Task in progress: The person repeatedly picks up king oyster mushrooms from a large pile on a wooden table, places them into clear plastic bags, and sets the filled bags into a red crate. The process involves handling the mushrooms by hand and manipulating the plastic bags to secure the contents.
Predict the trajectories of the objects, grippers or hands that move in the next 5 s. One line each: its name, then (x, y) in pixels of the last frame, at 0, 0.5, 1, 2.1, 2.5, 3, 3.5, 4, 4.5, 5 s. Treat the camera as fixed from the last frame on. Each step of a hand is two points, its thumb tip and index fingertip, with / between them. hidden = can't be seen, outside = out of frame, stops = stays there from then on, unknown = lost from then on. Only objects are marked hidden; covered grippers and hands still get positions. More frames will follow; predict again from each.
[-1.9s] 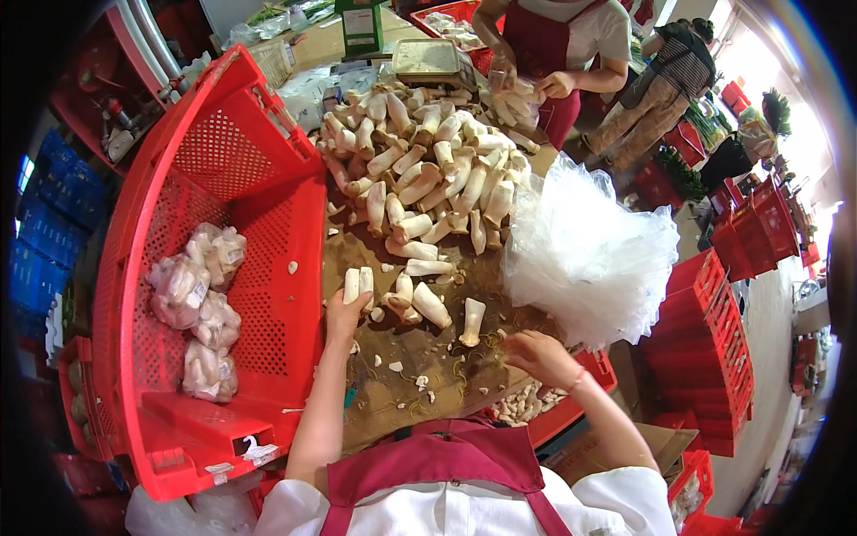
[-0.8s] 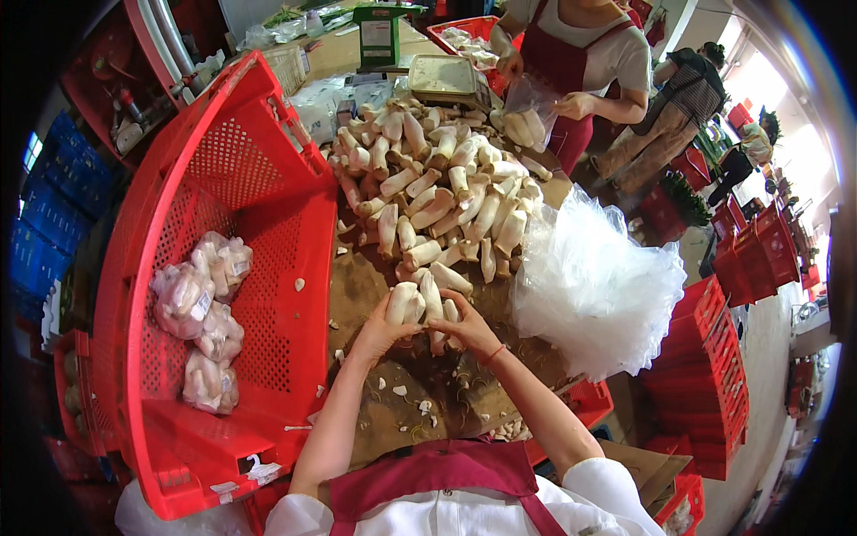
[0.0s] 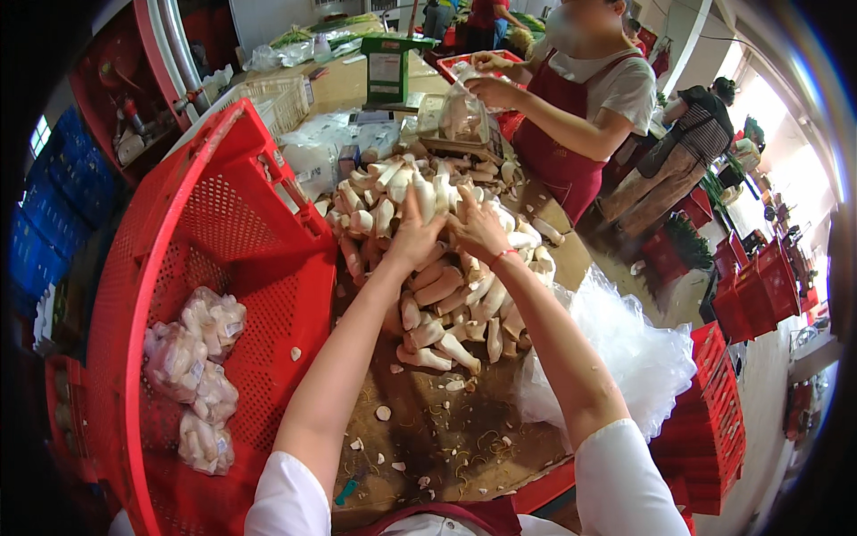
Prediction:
clear plastic bag of mushrooms: (174, 362) (174, 362) (174, 362) (218, 350) (241, 345) (406, 470) (475, 464) (487, 463) (497, 455) (495, 456)
small teal-handled knife: (347, 492) hidden hidden hidden hidden hidden (354, 485) (415, 461) (490, 476) (491, 471)
bunch of king oyster mushrooms: (430, 197) (443, 184) hidden hidden hidden hidden hidden hidden hidden hidden
left hand: (443, 210)/(413, 185) (446, 205)/(432, 172) (388, 342)/(382, 318) (374, 485)/(365, 470) (372, 484)/(363, 470) (362, 482)/(350, 466) (357, 486)/(349, 480) (414, 465)/(408, 458) (484, 478)/(477, 472) (489, 474)/(479, 473)
right hand: (447, 216)/(460, 190) (472, 199)/(473, 175) (474, 159)/(483, 150) (262, 323)/(262, 314) (268, 311)/(275, 312) (472, 393)/(470, 400) (493, 446)/(509, 437) (513, 451)/(509, 447) (504, 468)/(503, 465) (499, 467)/(498, 463)

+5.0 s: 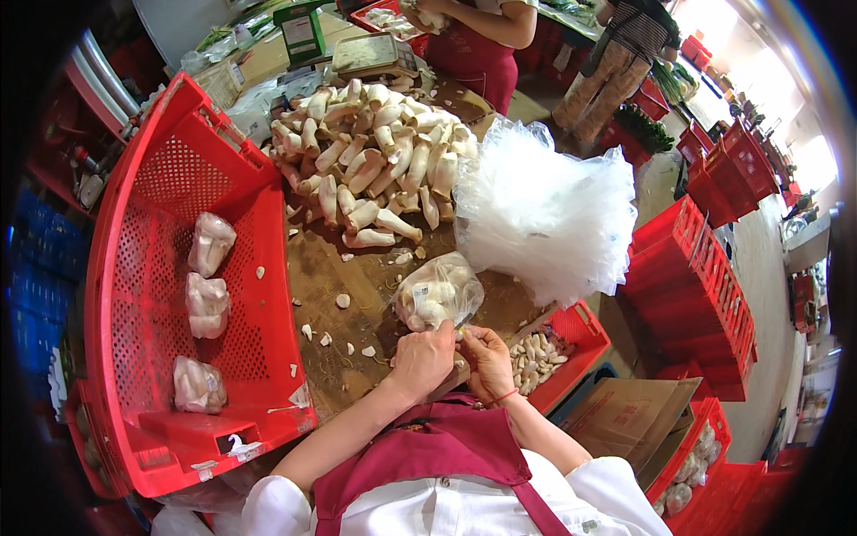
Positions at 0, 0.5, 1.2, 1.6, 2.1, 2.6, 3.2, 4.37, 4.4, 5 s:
clear plastic bag of mushrooms: (438, 293) (433, 297) (427, 300) (383, 313) (395, 308) (390, 302) (339, 263) (549, 202) (545, 204) hidden
small teal-handled knife: (453, 328) (338, 347) (318, 378) stops
left hand: (454, 335)/(444, 337) (340, 355)/(334, 352) (407, 319)/(417, 306) (343, 291)/(351, 284) (334, 331)/(331, 322) (376, 333)/(377, 336) (277, 212)/(293, 233) (348, 315)/(341, 307) (351, 314)/(345, 305) (308, 273)/(301, 264)
right hand: (468, 332)/(467, 330) (469, 321)/(471, 325) (445, 312)/(437, 291) (422, 296)/(419, 308) (453, 321)/(460, 299) (440, 305)/(451, 305) (386, 181)/(415, 165) (548, 205)/(550, 176) (549, 215)/(551, 189) (443, 236)/(437, 230)

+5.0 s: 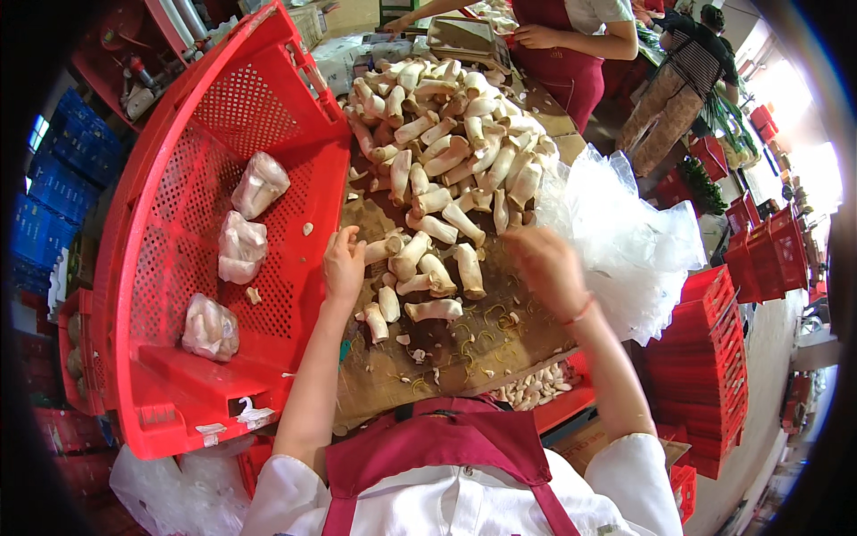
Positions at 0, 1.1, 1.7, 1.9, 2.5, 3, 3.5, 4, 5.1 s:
handful of three king oyster mushrooms: (428, 310) (428, 310) (430, 305) (425, 312) (430, 300) (431, 247) (459, 107) hidden hidden
handful of long king oyster mushrooms: hidden (396, 257) (396, 257) (396, 257) (396, 257) (396, 257) (396, 257) (396, 257) (367, 265)
left hand: (360, 242)/(355, 231) (400, 310)/(385, 300) (348, 306)/(329, 302) (388, 323)/(361, 313) (423, 299)/(419, 295) (415, 261)/(386, 239) (365, 288)/(352, 271) (347, 291)/(339, 278) (351, 283)/(336, 274)
right hand: (517, 249)/(514, 241) (475, 292)/(479, 269) (432, 317)/(438, 301) (453, 301)/(438, 302) (471, 282)/(437, 278) (450, 248)/(433, 240) (450, 130)/(446, 100) (439, 111)/(453, 97) (396, 279)/(387, 269)

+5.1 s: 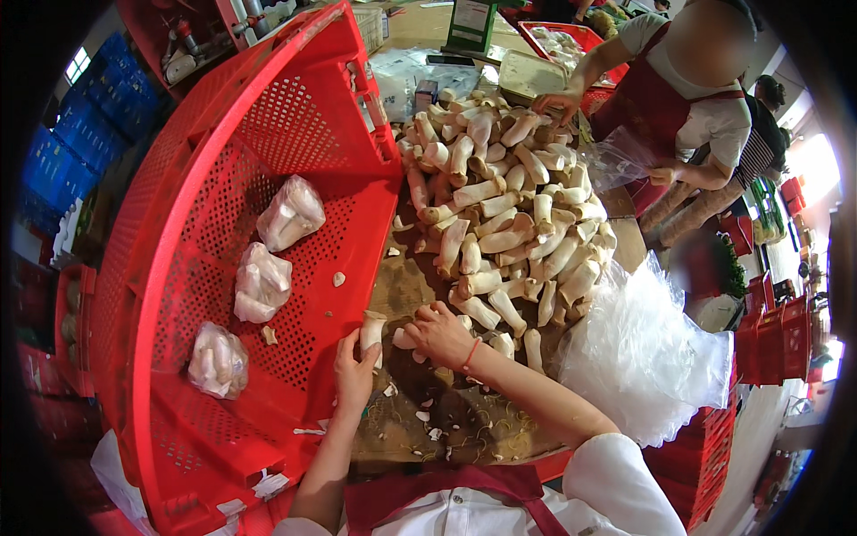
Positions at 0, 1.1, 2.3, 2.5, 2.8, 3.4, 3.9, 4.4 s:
clear plastic bag of mushrooms: (291, 213) (291, 213) (291, 213) (291, 213) (291, 213) (291, 213) (297, 222) (410, 308)
handful of long king oyster mushrooms: (399, 338) (471, 286) hidden hidden hidden hidden hidden hidden
bunch of king oyster mushrooms: (501, 348) (501, 348) (483, 358) (487, 337) (536, 183) hidden hidden hidden
left hand: (376, 346)/(361, 333) (446, 296)/(420, 267) (481, 370)/(456, 346) (478, 356)/(462, 334) (514, 194)/(496, 180) (352, 182)/(315, 162) (308, 233)/(286, 217) (405, 345)/(392, 330)
right hand: (423, 349)/(416, 338) (490, 285)/(465, 275) (494, 371)/(517, 336) (490, 354)/(506, 321) (544, 190)/(563, 169) (536, 195)/(547, 165) (455, 303)/(453, 289) (464, 309)/(463, 284)

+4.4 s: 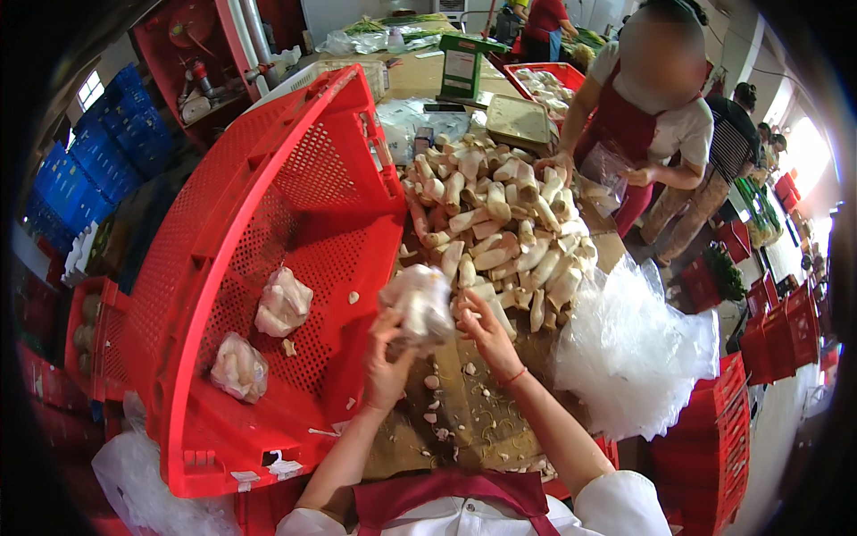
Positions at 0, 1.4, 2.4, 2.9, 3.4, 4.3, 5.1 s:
clear plastic bag of mushrooms: (418, 306) (505, 392) (499, 387) (500, 387) (498, 422) (489, 422) (490, 392)
small teal-handled knife: hidden (395, 405) (496, 419) hidden hidden (385, 444) (385, 444)
left hand: (414, 347)/(403, 331) (398, 407)/(389, 404) (489, 415)/(482, 419) (474, 409)/(470, 411) (481, 413)/(486, 387) (450, 392)/(449, 377) (438, 407)/(434, 387)
right hand: (464, 313)/(463, 295) (534, 407)/(531, 409) (517, 399)/(508, 404) (536, 394)/(526, 403) (521, 400)/(517, 404) (526, 415)/(530, 411) (520, 423)/(528, 415)

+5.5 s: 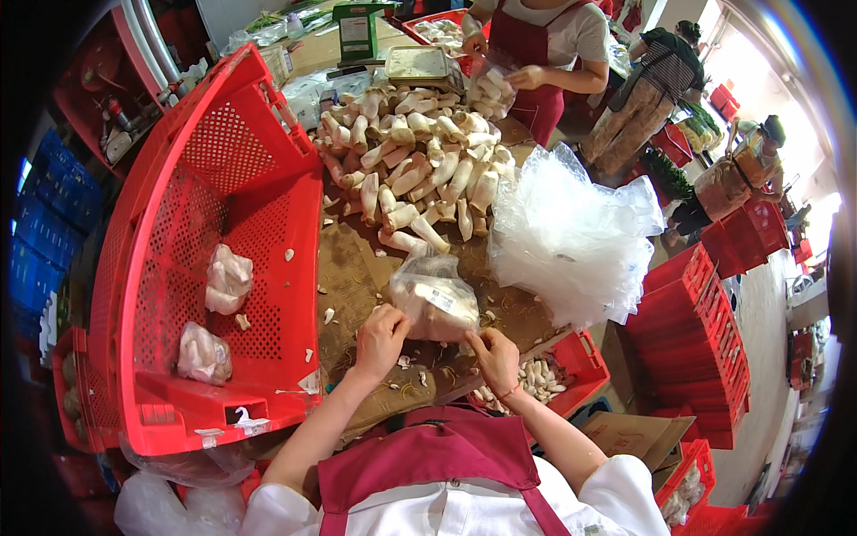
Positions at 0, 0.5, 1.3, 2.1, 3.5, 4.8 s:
clear plastic bag of mushrooms: (435, 297) (431, 260) (456, 164) (575, 235) hidden hidden
small teal-handled knife: (345, 380) (345, 380) (345, 380) (345, 380) (354, 377) (363, 328)
large king oyster mushroom: hidden hidden hidden (414, 253) (434, 325) (429, 349)
left hand: (410, 321)/(402, 324) (387, 216)/(371, 234) (363, 222)/(368, 211) (421, 273)/(410, 246) (354, 388)/(342, 376) (360, 332)/(360, 324)
right hand: (469, 334)/(479, 344) (485, 241)/(498, 260) (509, 122)/(514, 121) (561, 243)/(570, 216) (440, 337)/(422, 317) (424, 354)/(420, 349)

